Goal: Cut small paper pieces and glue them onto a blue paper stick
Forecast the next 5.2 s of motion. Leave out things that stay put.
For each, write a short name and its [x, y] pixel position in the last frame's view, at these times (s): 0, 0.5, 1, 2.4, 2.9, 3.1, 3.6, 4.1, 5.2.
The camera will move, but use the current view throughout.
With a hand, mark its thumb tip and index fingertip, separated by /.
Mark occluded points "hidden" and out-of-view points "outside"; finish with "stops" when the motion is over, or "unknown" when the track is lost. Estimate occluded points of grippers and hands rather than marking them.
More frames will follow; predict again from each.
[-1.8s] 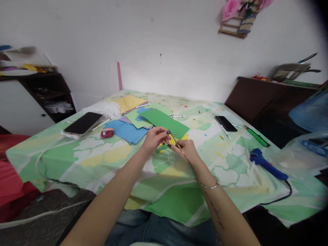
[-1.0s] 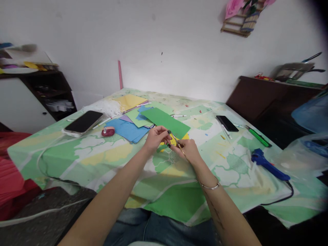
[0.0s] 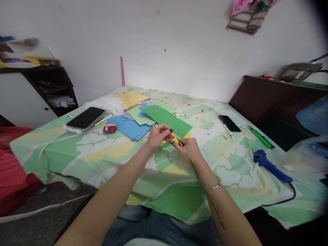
gold-handled scissors: [180, 143] [180, 143] [179, 142] [179, 143] [180, 143] [182, 142] [190, 137] [194, 138] [194, 139]
small yellow paper pieces: [173, 133] [173, 132] [172, 132] [172, 132] [172, 132] [173, 133] [170, 131] [167, 130] [160, 125]
left hand: [173, 130]/[170, 132] [172, 130]/[171, 131] [172, 130]/[170, 131] [172, 130]/[170, 131] [172, 131]/[170, 131] [172, 131]/[171, 131] [169, 131]/[169, 129] [167, 129]/[165, 128] [160, 126]/[160, 125]
right hand: [173, 143]/[182, 151] [172, 144]/[183, 150] [173, 144]/[183, 150] [173, 143]/[182, 150] [174, 143]/[182, 151] [175, 142]/[184, 150] [188, 139]/[190, 138] [196, 141]/[194, 140] [164, 131]/[163, 131]

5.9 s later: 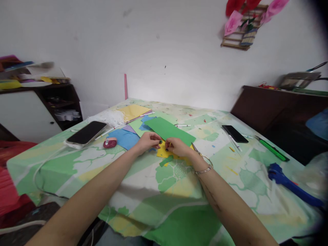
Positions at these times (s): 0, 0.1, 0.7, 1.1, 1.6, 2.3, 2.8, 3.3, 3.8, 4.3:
right hand: [171, 148]/[166, 148] [170, 149]/[166, 149] [166, 145]/[166, 143] [164, 146]/[165, 143] [164, 144]/[165, 141] [165, 144]/[163, 143] [166, 144]/[163, 147] [166, 141]/[164, 144] [166, 140]/[165, 139] [163, 142]/[165, 139]

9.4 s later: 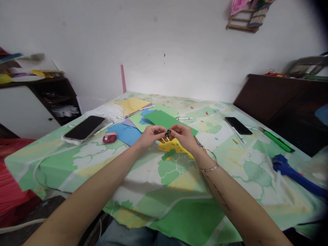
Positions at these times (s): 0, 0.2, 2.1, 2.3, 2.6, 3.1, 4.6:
small yellow paper pieces: [168, 133] [168, 133] [168, 136] [168, 137] [168, 138] [172, 139] [174, 150]
thin pale blue paper stick: [237, 135] [237, 135] [237, 135] [237, 135] [237, 135] [224, 121] [173, 139]
left hand: [168, 134]/[168, 134] [168, 134]/[168, 134] [168, 137]/[168, 136] [169, 137]/[169, 136] [169, 138]/[169, 137] [172, 140]/[172, 141] [174, 149]/[178, 146]

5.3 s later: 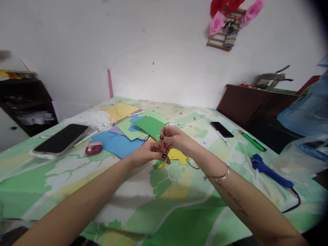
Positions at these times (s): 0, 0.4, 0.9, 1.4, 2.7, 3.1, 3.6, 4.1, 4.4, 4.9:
small yellow paper pieces: [166, 160] [166, 162] [165, 159] [163, 155] [166, 145] stops
thin pale blue paper stick: [165, 148] [166, 147] [164, 145] [159, 142] stops
left hand: [167, 158]/[166, 155] [166, 158]/[164, 156] [165, 154]/[164, 152] [164, 151]/[165, 150] [165, 146]/[166, 145] [165, 147]/[166, 147] stops
right hand: [161, 139]/[163, 138] [161, 140]/[164, 138] [162, 141]/[164, 140] [165, 138]/[166, 136] [168, 149]/[169, 148] [171, 151]/[167, 148] [170, 152]/[166, 147] [170, 153]/[165, 147] [170, 153]/[164, 147] [171, 152]/[168, 143]

